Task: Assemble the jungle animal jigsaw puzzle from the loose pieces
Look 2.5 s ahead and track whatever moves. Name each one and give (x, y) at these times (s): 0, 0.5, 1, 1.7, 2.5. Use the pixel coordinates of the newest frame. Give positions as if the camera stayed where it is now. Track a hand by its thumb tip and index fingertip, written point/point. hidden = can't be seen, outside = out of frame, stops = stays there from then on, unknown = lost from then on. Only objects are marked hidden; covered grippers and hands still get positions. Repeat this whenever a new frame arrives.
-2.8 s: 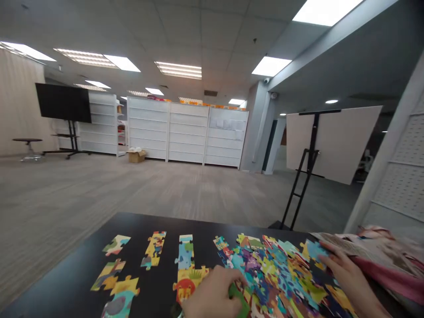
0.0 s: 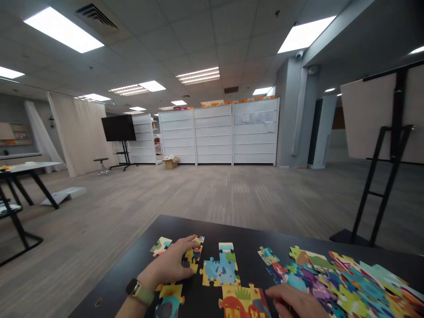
light blue puzzle piece: (211, 271) (211, 271) (211, 271) (213, 263) (210, 263)
yellow puzzle strip with cartoon figure: (194, 254) (192, 266) (193, 266) (195, 270) (199, 276)
left hand: (187, 275)/(199, 246) (190, 295)/(200, 254) (190, 296)/(197, 241) (191, 296)/(201, 257) (198, 307)/(207, 272)

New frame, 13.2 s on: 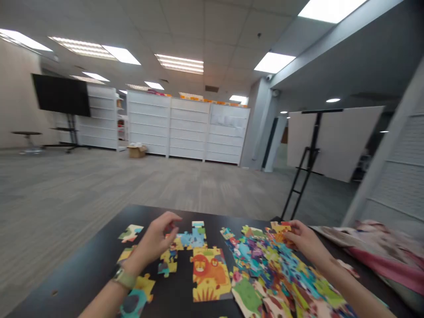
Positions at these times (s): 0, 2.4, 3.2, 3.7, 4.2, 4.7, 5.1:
yellow and brown puzzle section: (126, 255) hidden (127, 259) (140, 245) (139, 245) (137, 245) (141, 243)
orange and yellow puzzle piece: (281, 231) (156, 242) stops
left hand: (176, 227)/(181, 224) (151, 234)/(155, 232) (126, 268)/(135, 246) (141, 251)/(146, 244) (141, 251)/(144, 239) (144, 248)/(144, 239) outside/(145, 265)
right hand: (276, 228)/(276, 225) (202, 272)/(192, 268) (202, 271)/(194, 271) unknown

